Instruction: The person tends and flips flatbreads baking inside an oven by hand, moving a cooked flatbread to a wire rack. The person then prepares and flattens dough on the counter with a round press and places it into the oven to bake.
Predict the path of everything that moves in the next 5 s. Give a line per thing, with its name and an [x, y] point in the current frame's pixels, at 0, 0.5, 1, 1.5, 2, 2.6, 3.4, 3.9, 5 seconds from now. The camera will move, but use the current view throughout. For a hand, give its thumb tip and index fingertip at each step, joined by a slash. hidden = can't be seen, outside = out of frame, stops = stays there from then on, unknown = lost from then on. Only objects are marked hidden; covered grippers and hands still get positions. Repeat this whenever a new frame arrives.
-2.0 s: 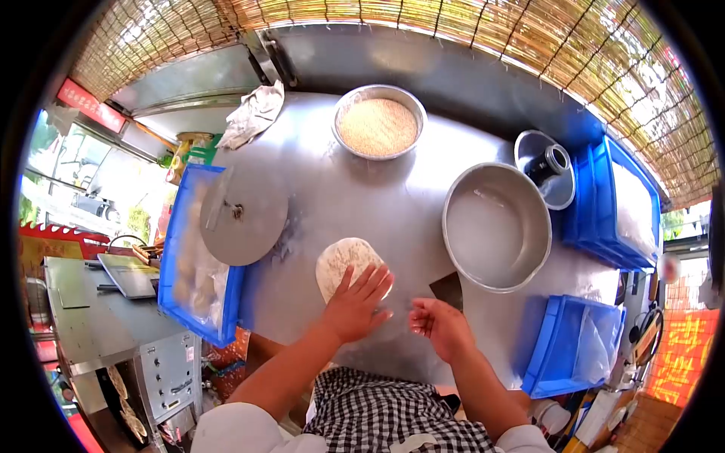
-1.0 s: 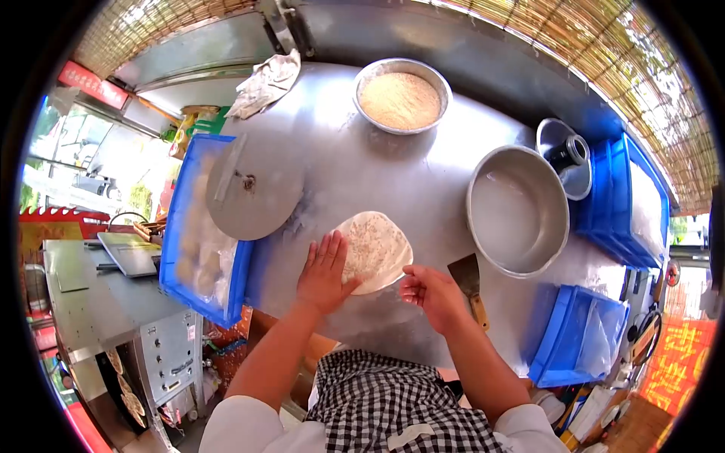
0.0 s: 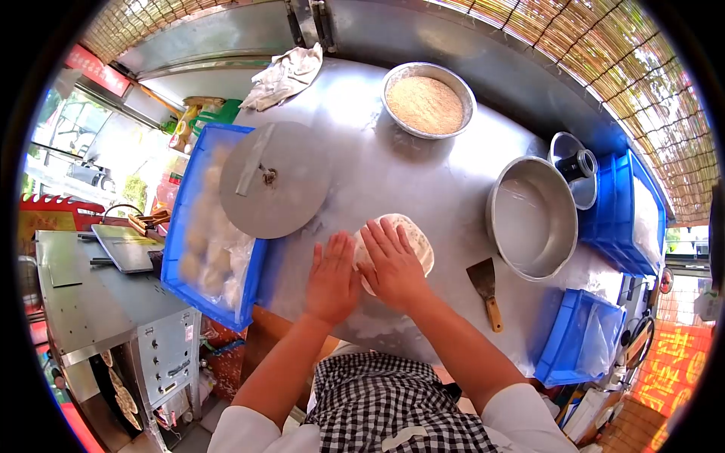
left hand: [357, 275]/[349, 240] [334, 282]/[325, 252] [384, 302]/[378, 265] [387, 305]/[372, 266] [423, 314]/[421, 274] [434, 276]/[431, 236] [436, 292]/[440, 252] [338, 239]/[321, 202] [274, 281]/[260, 258]
right hand: [365, 263]/[373, 230] [350, 256]/[356, 229] [418, 221]/[405, 222] [447, 248]/[435, 247] [465, 255]/[454, 254] [475, 261]/[465, 260] [466, 250]/[456, 249] [432, 239]/[419, 239] [431, 240]/[425, 236]

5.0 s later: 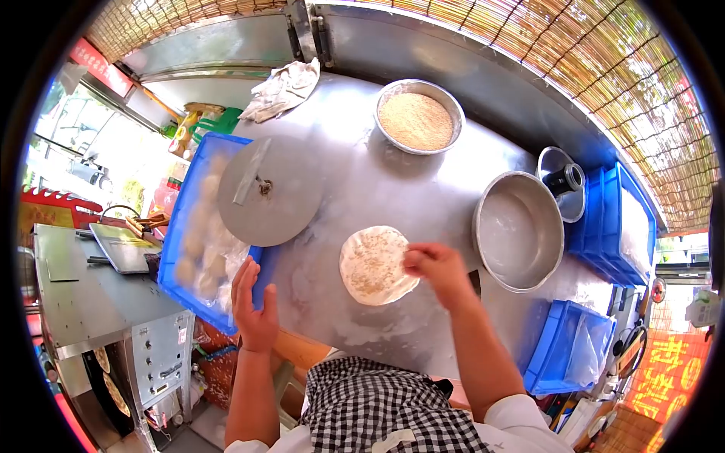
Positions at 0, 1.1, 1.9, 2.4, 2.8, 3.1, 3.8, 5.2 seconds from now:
round metal press with handle: [270, 190] [314, 207] [376, 267] [376, 267] [379, 266] [380, 261] [377, 262] [381, 269]
left hand: [267, 286]/[254, 263] [303, 212]/[289, 198] [348, 245]/[345, 230] [371, 252]/[360, 219] [375, 253]/[361, 219] [376, 256]/[361, 222] [370, 258]/[357, 225] unknown
right hand: [415, 251]/[411, 248] [450, 278]/[447, 272] [411, 271]/[416, 246] [385, 256]/[394, 226] [388, 249]/[398, 219] [388, 251]/[397, 221] [388, 250]/[397, 220] [390, 259]/[394, 228]

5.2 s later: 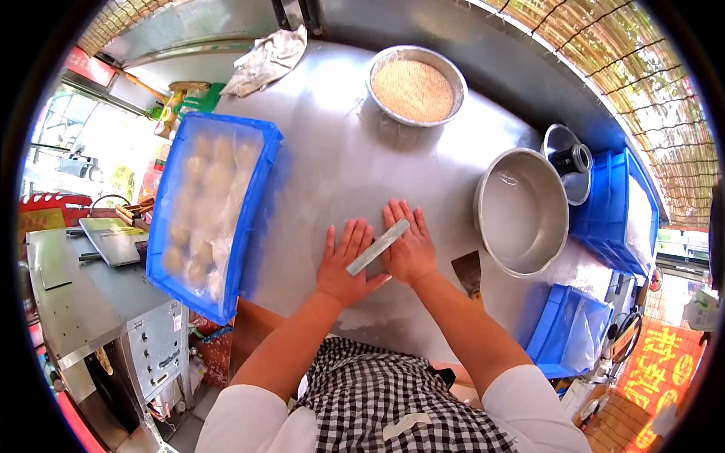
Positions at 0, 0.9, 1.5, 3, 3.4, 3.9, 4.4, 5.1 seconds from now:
round metal press with handle: [375, 249] [370, 244] [372, 244] [370, 241] [369, 240] [372, 243] [367, 244] [245, 153]
right hand: [384, 240]/[388, 207] [386, 242]/[388, 210] [382, 235]/[391, 203] [387, 232]/[392, 200] [392, 237]/[400, 209] [391, 234]/[403, 203] [426, 228]/[442, 198] [423, 256]/[434, 237]

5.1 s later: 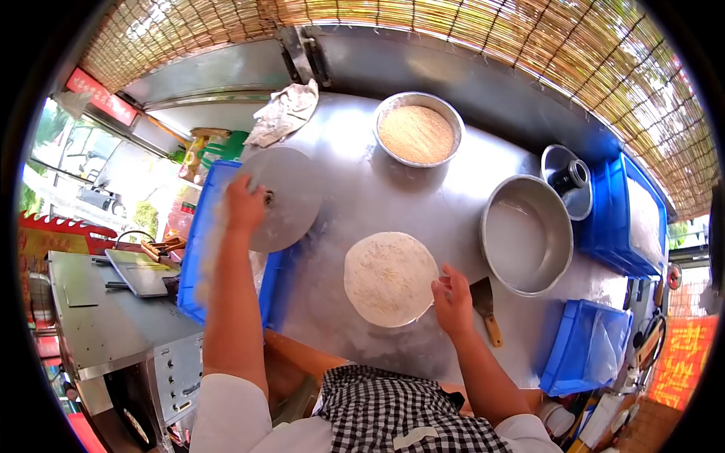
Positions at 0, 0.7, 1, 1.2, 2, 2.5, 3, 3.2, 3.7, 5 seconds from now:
round raw sesame dough: [391, 279] [388, 279] [383, 281] [381, 282] [377, 282] [347, 303] [323, 351] [290, 377] [214, 437] outside
left hand: [261, 185]/[252, 177] [357, 314]/[352, 287] [366, 330]/[361, 298] [360, 327]/[355, 298] [361, 310]/[346, 288] [357, 297]/[362, 288] [329, 321]/[324, 312] [302, 345]/[289, 331] [211, 432]/[198, 414] outside
right hand: [435, 285]/[445, 267] [426, 277]/[439, 272] [427, 277]/[438, 272] [433, 273]/[442, 269] [417, 265]/[416, 270] [337, 347]/[349, 341] [334, 406]/[335, 394] [323, 428]/[313, 412] outside/[249, 448] [134, 436]/[129, 430]

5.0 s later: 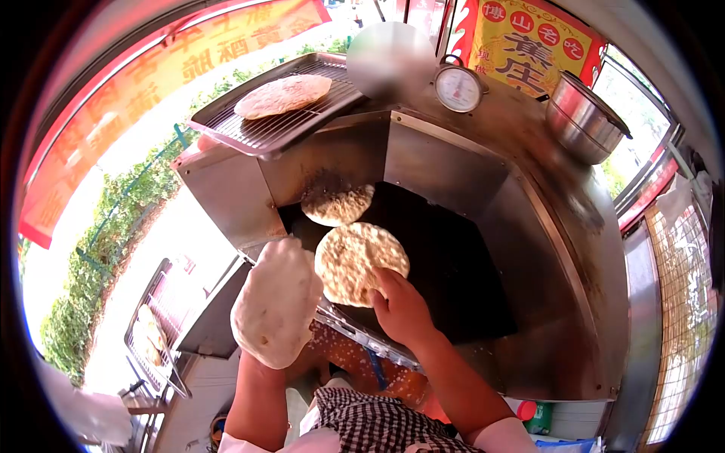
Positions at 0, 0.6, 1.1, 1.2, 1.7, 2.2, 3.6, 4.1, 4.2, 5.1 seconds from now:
round raw sesame dough: [276, 301] [281, 252] [335, 244] [340, 245] [387, 268] [397, 282] [414, 287] [421, 287] [422, 288] [434, 286]
partly baked golden flatbread: [361, 264] [429, 265] [487, 259] [503, 242] [503, 242] [503, 242] [503, 242] [503, 242] hidden hidden
left hand: [313, 295]/[310, 265] [297, 243]/[307, 220] [362, 242]/[378, 223] [369, 240]/[384, 221] [410, 278]/[418, 257] [420, 286]/[431, 261] [384, 328]/[385, 282] [388, 333]/[396, 289] [388, 343]/[401, 301] [412, 318]/[418, 275]
right hand: [371, 293]/[377, 269] [416, 276]/[442, 261] [461, 271]/[478, 261] [454, 277]/[465, 266] [467, 315]/[472, 305] [460, 323]/[464, 314] [447, 323]/[451, 314] [452, 325]/[454, 317] [452, 326]/[454, 318] [457, 330]/[462, 322]

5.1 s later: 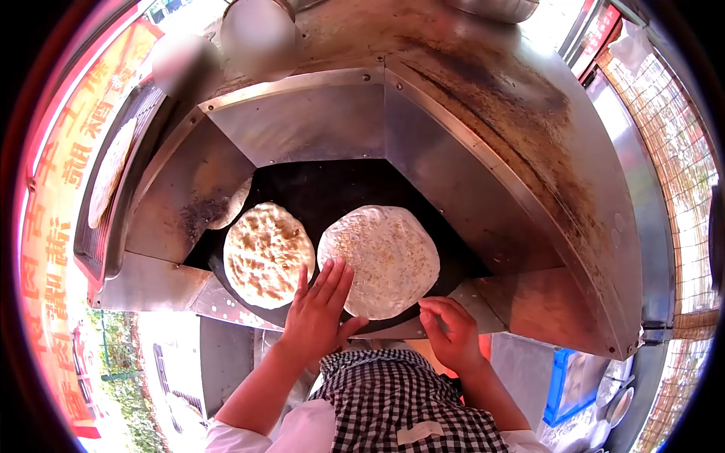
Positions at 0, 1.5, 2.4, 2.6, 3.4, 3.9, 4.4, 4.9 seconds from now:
round raw sesame dough: [378, 260] [400, 243] [407, 227] stops
left hand: [365, 320]/[348, 269] [439, 296]/[449, 260] [407, 316]/[396, 268] [410, 319]/[401, 270] [268, 305]/[259, 275] [230, 310]/[220, 287] [241, 312]/[234, 288] [308, 349]/[300, 327]
right hand: [423, 316]/[424, 303] [439, 328]/[439, 317] [438, 331]/[437, 322] [433, 333]/[433, 324] [375, 340]/[375, 329] [341, 335]/[343, 321] [361, 357]/[366, 343] [439, 377]/[446, 364]

